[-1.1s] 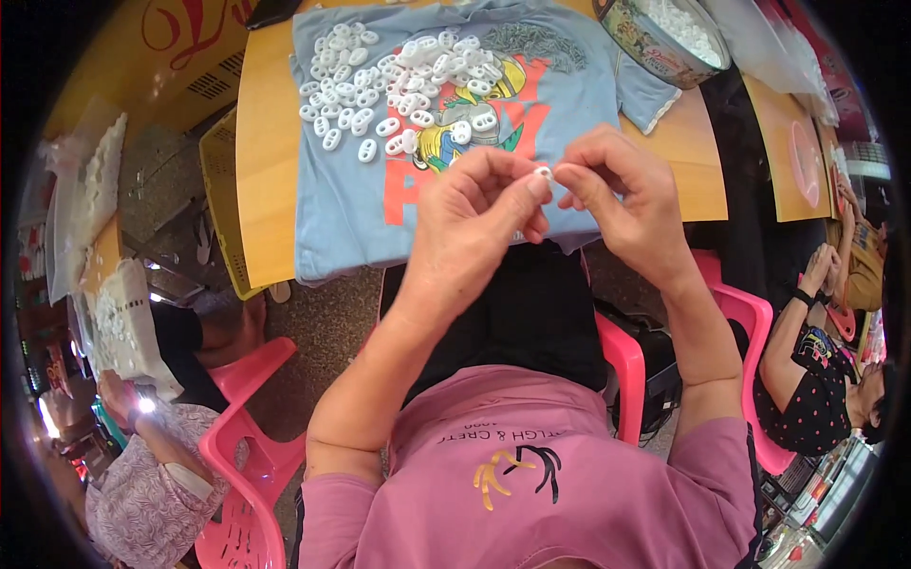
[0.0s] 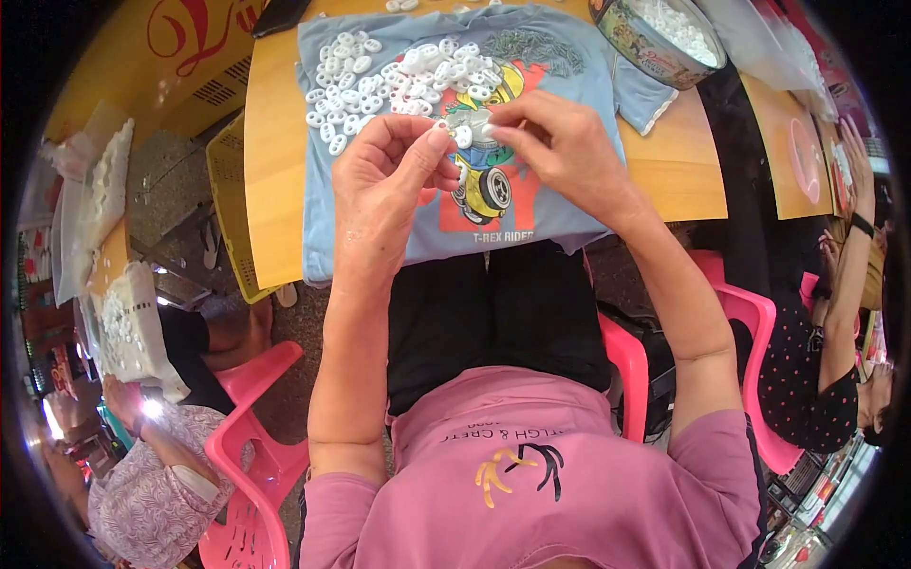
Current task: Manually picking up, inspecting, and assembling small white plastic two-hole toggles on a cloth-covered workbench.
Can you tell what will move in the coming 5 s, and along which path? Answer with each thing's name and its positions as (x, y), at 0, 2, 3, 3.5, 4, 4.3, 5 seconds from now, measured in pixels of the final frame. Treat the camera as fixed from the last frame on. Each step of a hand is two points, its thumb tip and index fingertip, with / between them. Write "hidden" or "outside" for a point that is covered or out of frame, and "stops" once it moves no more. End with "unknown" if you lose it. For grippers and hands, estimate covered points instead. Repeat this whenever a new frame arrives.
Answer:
small white toggle insert: (440, 127) (517, 147) hidden hidden hidden hidden hidden
white oval two-hole toggle shell: (487, 129) (531, 143) (469, 137) (194, 211) hidden hidden hidden
tiny metal spring: hidden hidden hidden hidden hidden (528, 77) (532, 97)
left hand: (441, 130)/(439, 131) (505, 155)/(516, 134) (465, 146)/(489, 127) (192, 206)/(185, 202) (264, 144)/(250, 121) (455, 109)/(464, 92) (442, 99)/(468, 91)
right hand: (502, 132)/(497, 117) (550, 142)/(536, 101) (517, 135)/(496, 92) (531, 68)/(545, 63) (532, 72)/(548, 65) (542, 88)/(541, 76) (546, 104)/(545, 93)

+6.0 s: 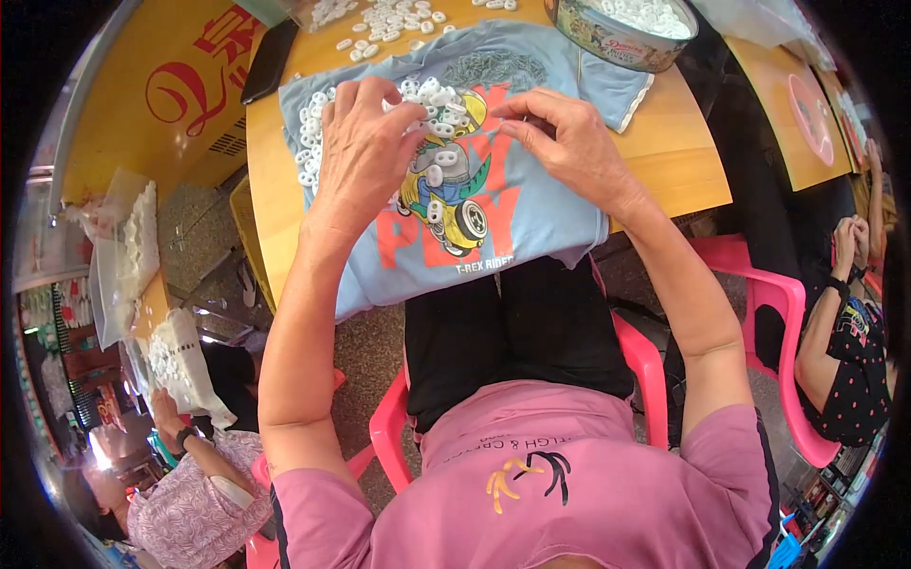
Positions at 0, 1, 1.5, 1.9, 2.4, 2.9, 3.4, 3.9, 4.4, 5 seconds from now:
small white toggle insert: hidden hidden (463, 160) (470, 153) (466, 158) (473, 164) (470, 168) (474, 173) (478, 177) (477, 180)
tiny metal spring: (494, 121) (497, 116) (476, 144) (479, 147) (480, 158) (481, 159) hidden hidden hidden hidden
left hand: (415, 132)/(418, 118) (437, 144)/(431, 135) (443, 157)/(454, 144) (458, 158)/(476, 155) (455, 163)/(468, 162) (467, 168)/(470, 157) (469, 173)/(464, 156) (466, 179)/(462, 169) (471, 182)/(467, 171) (475, 185)/(469, 171)
right hand: (511, 124)/(504, 113) (511, 121)/(503, 112) (496, 153)/(484, 134) (494, 148)/(480, 135) (493, 158)/(479, 152) (493, 161)/(482, 150) (502, 147)/(486, 142) (493, 150)/(484, 162) (484, 152)/(481, 168) (476, 161)/(482, 164)

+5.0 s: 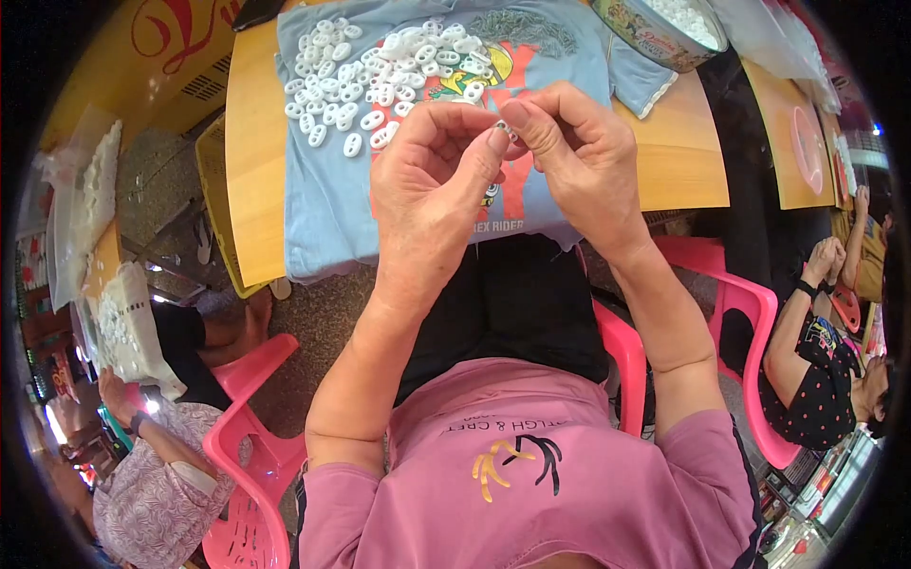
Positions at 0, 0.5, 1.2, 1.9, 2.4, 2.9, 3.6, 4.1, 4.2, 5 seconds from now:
small white toggle insert: (505, 131) (496, 126) (517, 142) (443, 116) (400, 96) (492, 117) (497, 121) (487, 119) stops
white oval two-hole toggle shell: (474, 91) (474, 91) (474, 91) (474, 91) (482, 95) (510, 88) (514, 94) (511, 98) (506, 100) (493, 111)
left hand: (507, 135)/(497, 120) (489, 125)/(480, 117) (514, 144)/(509, 151) (451, 125)/(447, 125) (396, 98)/(397, 103) (484, 121)/(484, 117) (489, 126)/(489, 123) (487, 125)/(480, 123) stops
right hand: (510, 111)/(510, 117) (508, 110)/(500, 121) (528, 129)/(542, 131) (498, 105)/(498, 98) (491, 95)/(489, 78) (531, 93)/(515, 76) (538, 100)/(521, 78) (529, 108)/(516, 84) (525, 112)/(515, 85) (509, 125)/(501, 99)

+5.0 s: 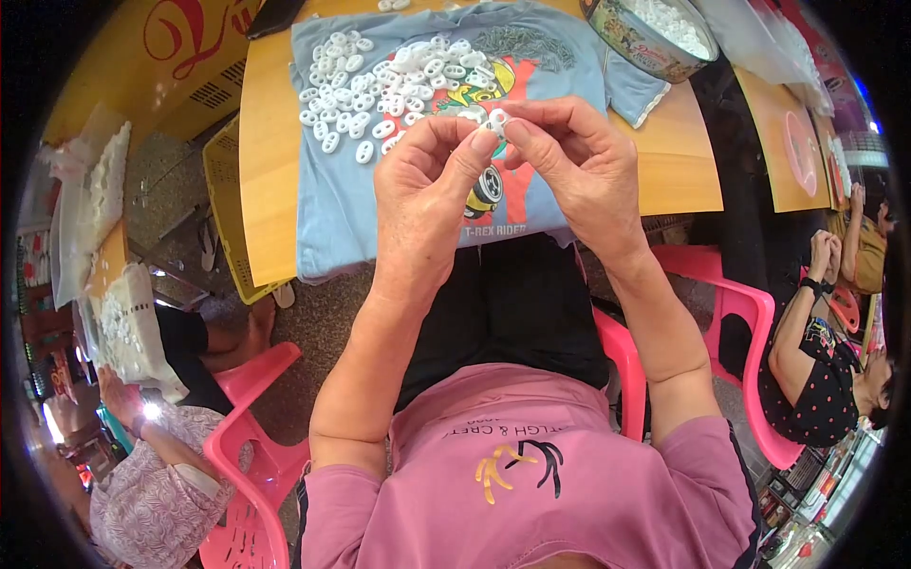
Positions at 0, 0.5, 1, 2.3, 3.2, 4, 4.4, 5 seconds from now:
small white toggle insert: (491, 128) (490, 114) (467, 166) hidden hidden hidden hidden hidden
white oval two-hole toggle shell: (500, 121) (499, 107) (477, 159) hidden hidden hidden hidden hidden
small white toggle insert: hidden hidden hidden hidden hidden (536, 96) (528, 122) (507, 144)
left hand: (489, 133)/(485, 132) (481, 126)/(483, 115) (441, 170)/(505, 146) (177, 182)/(178, 167) (362, 136)/(358, 109) (481, 98)/(478, 89) (525, 127)/(522, 126) (498, 144)/(498, 144)
right hand: (514, 134)/(507, 111) (522, 114)/(506, 92) (504, 159)/(504, 74) (508, 116)/(507, 103) (465, 93)/(465, 78) (549, 102)/(535, 92) (548, 133)/(531, 114) (573, 89)/(565, 79)

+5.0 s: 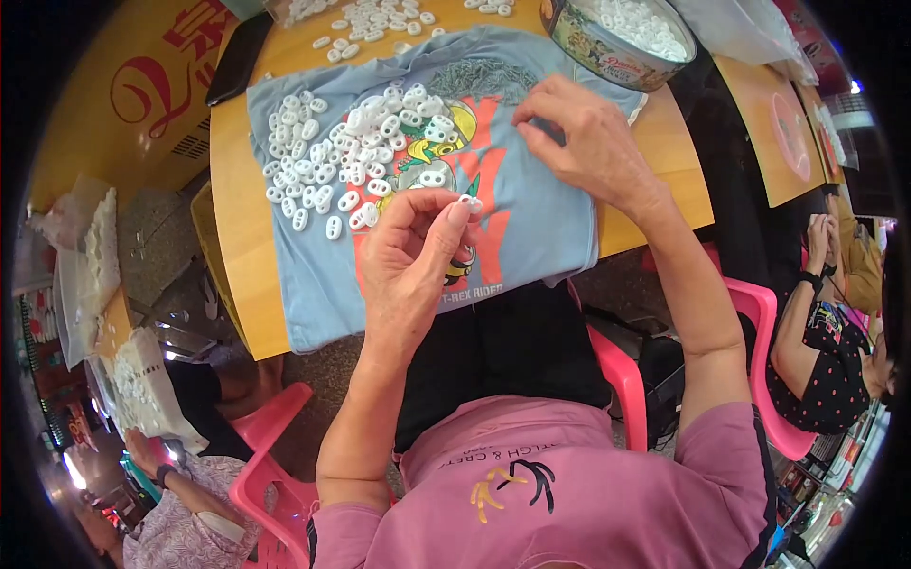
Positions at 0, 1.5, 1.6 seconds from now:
right hand: (541, 121)/(530, 110) (534, 114)/(512, 100) (532, 117)/(510, 106)

